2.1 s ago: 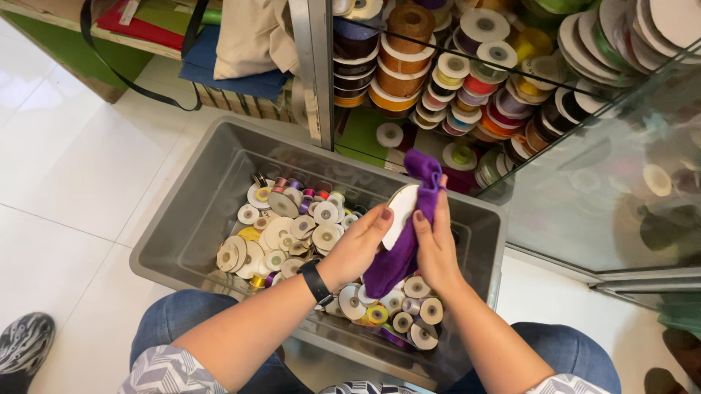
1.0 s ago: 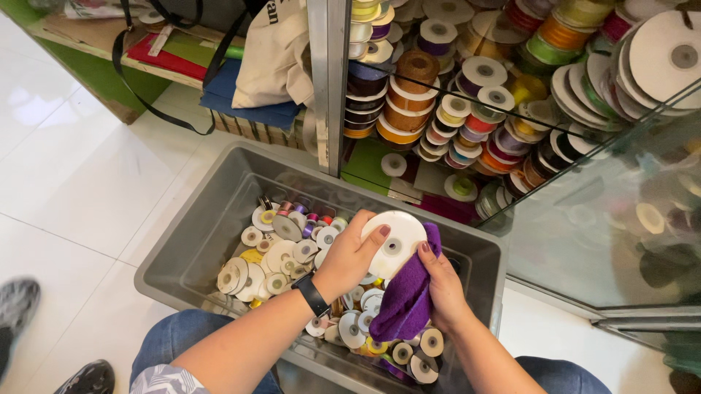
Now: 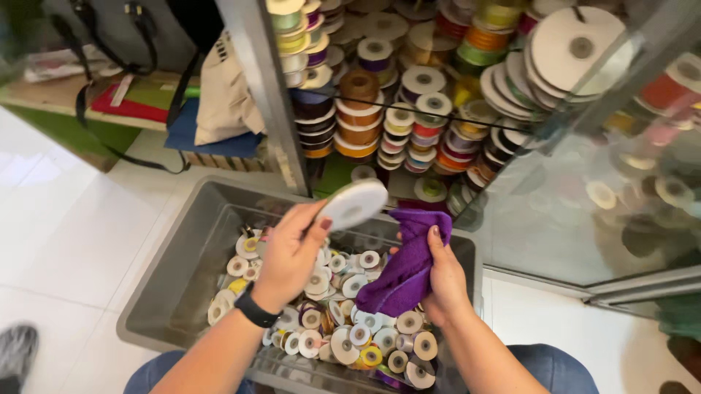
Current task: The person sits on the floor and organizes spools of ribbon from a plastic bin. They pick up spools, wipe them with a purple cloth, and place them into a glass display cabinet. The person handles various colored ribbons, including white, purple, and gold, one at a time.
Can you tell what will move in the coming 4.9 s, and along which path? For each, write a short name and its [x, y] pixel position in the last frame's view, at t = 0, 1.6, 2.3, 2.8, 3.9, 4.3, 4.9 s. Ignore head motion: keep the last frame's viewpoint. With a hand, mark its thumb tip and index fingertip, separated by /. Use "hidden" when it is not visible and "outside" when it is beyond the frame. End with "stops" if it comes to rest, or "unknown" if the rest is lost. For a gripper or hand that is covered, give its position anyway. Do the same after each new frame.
purple cloth: [404, 266] [408, 242] [320, 239] [283, 217] [300, 228] [376, 258] [335, 229]
small white ribbon spool: hidden hidden hidden [355, 312] [339, 289] [388, 263] [388, 256]
left hand: [329, 228]/[337, 206] [425, 57]/[443, 45] [334, 263]/[328, 258] [283, 214]/[277, 203] [309, 224]/[307, 207] [380, 283]/[385, 257] [341, 246]/[340, 226]
right hand: [433, 234]/[415, 232] [432, 227]/[424, 223] [387, 264]/[380, 252] [357, 313]/[367, 325] [341, 292]/[340, 290] [402, 267]/[384, 264] [398, 268]/[396, 253]

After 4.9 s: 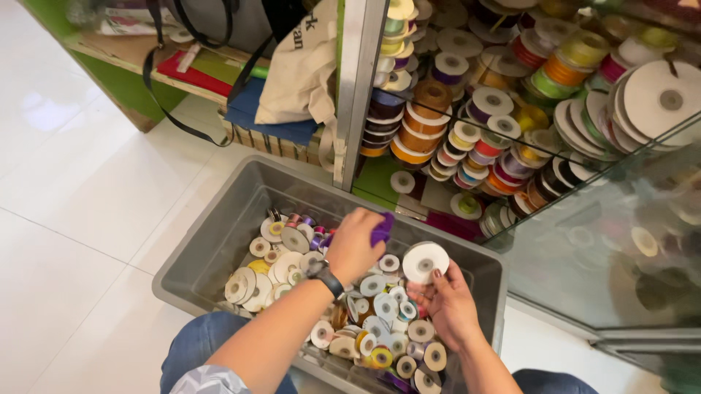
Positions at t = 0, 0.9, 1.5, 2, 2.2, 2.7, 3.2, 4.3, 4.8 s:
purple cloth: [381, 229] [426, 304] [382, 255] [384, 256] [385, 254] [348, 227] [355, 235] [356, 235] [364, 241]
small white ribbon spool: [425, 264] [424, 278] [450, 235] outside [425, 5] hidden hidden hidden hidden
left hand: [385, 246]/[385, 227] [422, 325]/[434, 309] [381, 274]/[386, 248] [382, 271]/[392, 250] [383, 271]/[391, 249] [348, 246]/[352, 223] [351, 253]/[357, 233] [353, 252]/[361, 230] [361, 257]/[367, 236]
right hand: [435, 278]/[432, 262] [442, 278]/[411, 266] [456, 238]/[451, 230] outside [436, 6]/outside [420, 217]/[421, 220] [375, 334]/[374, 328] [381, 330]/[382, 327] [351, 308]/[364, 311]

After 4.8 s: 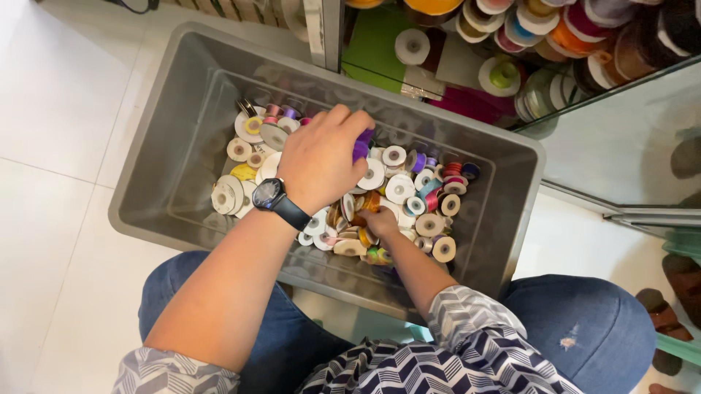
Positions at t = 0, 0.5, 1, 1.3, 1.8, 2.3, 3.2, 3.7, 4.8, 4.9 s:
purple cloth: [361, 146] [344, 124] [380, 276] [418, 200] [303, 231] [372, 202] [364, 221] [391, 233] [387, 219] [392, 219]
gold glitter ribbon spool: [368, 206] [411, 169] [465, 156] [503, 136] [443, 174] [429, 171] [431, 191] [448, 177] [452, 169] [452, 167]
left hand: [358, 168]/[364, 139] [344, 146]/[360, 97] [457, 289]/[432, 205] [421, 186]/[421, 181] [330, 202]/[351, 180] [396, 190]/[409, 159] [409, 214]/[408, 175] [443, 223]/[424, 166] [433, 189]/[423, 155] [434, 188]/[422, 153]
right hand: [353, 212]/[368, 211] [433, 181]/[421, 162] [493, 187]/[467, 151] [532, 170]/[517, 130] [457, 198]/[455, 163] [452, 207]/[475, 149] [447, 207]/[452, 178] [454, 195]/[478, 147] [477, 194]/[490, 151] [480, 187]/[499, 150]

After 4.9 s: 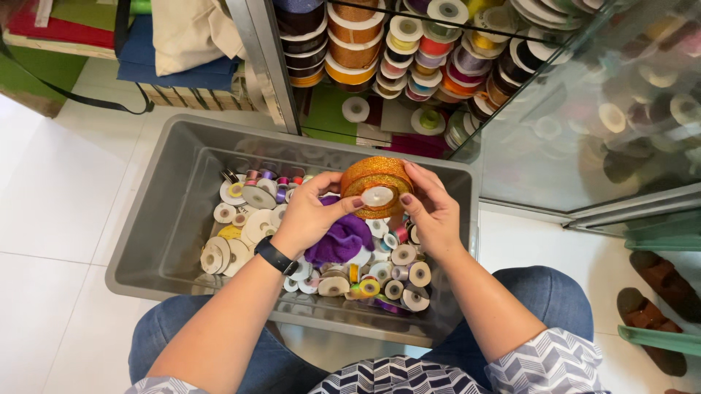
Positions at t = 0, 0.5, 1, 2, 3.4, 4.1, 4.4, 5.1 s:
purple cloth: [340, 238] [348, 234] [341, 230] [352, 246] [378, 287] [366, 245] [363, 235] [358, 242]
gold glitter ribbon spool: [377, 188] [380, 184] [376, 184] [379, 189] [417, 191] [388, 203] [389, 202] [391, 194]
left hand: [366, 206]/[355, 183] [368, 203]/[355, 178] [366, 202]/[352, 174] [377, 214]/[362, 190] [409, 253]/[408, 254] [384, 240]/[391, 219] [385, 233]/[388, 216] [373, 224]/[372, 214]
right hand: [403, 201]/[410, 172] [418, 189]/[421, 173] [431, 183]/[447, 161] [403, 202]/[413, 171] [445, 181]/[440, 168] [407, 199]/[399, 196] [410, 200]/[405, 195] [411, 189]/[404, 179]

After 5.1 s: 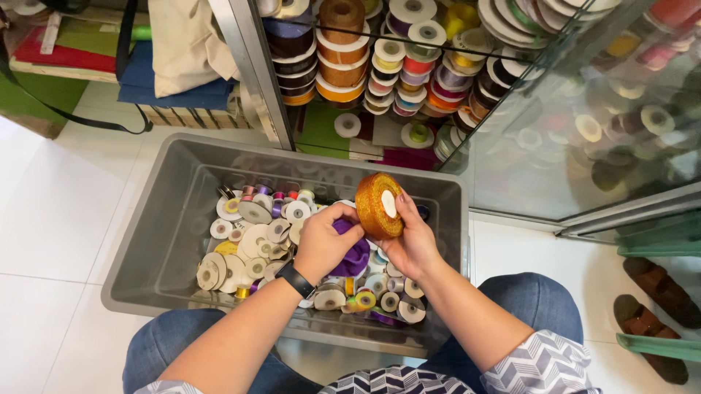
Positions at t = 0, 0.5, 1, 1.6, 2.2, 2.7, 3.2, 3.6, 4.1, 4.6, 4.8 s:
purple cloth: [349, 253] [344, 264] [349, 265] [377, 227] [372, 242] [370, 215] [339, 235] [267, 184] [282, 195] [299, 200] [305, 195]
gold glitter ribbon spool: [381, 206] [381, 205] [373, 206] [367, 98] hidden hidden hidden hidden hidden hidden hidden
white spool with orange ribbon: hidden hidden hidden hidden hidden hidden hidden [342, 260] [342, 260] [342, 256] [340, 236]
left hand: [364, 235]/[363, 225] [369, 229]/[355, 202] [368, 228]/[361, 206] [361, 127]/[339, 101] outside outside [333, 253]/[341, 207] [261, 199]/[269, 172] [265, 208]/[281, 188] [284, 206]/[307, 200] [295, 210]/[311, 199]
right hand: [400, 201]/[394, 192] [396, 201]/[404, 180] [420, 198]/[399, 178] [388, 225]/[375, 220] [384, 235]/[371, 241] [382, 214]/[370, 211] [358, 242]/[337, 224] [406, 209]/[411, 199] [363, 278]/[368, 270] [351, 258]/[361, 248] [356, 242]/[358, 226]

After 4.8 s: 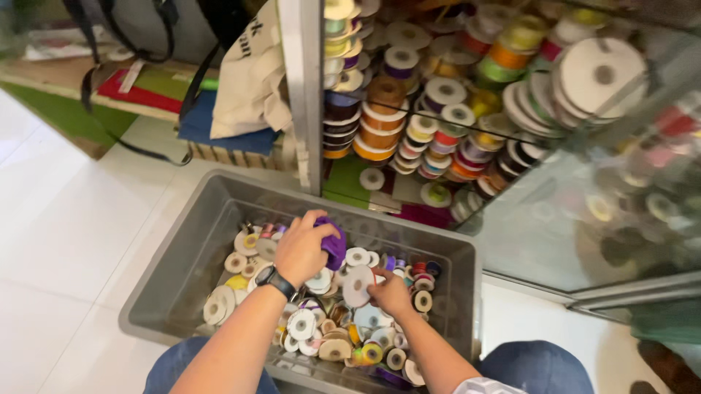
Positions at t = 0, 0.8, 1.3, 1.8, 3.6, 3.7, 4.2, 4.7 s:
purple cloth: [332, 243] [336, 249] [343, 289] [345, 253] [463, 225] [459, 226] [314, 230] [340, 240]
white spool with orange ribbon: [358, 286] [377, 253] [369, 259] [389, 273] hidden hidden hidden hidden
left hand: [320, 256]/[337, 247] [339, 232]/[353, 233] [342, 242]/[364, 241] [363, 269]/[363, 251] [559, 162]/[545, 143] [478, 261]/[497, 198] [310, 241]/[318, 222] [339, 257]/[342, 237]
right hand: [371, 294]/[374, 278] [391, 269]/[391, 250] [388, 275]/[396, 240] [379, 276]/[385, 247] [509, 229]/[499, 210] [507, 234]/[470, 211] [380, 297]/[378, 283] [363, 330]/[368, 303]

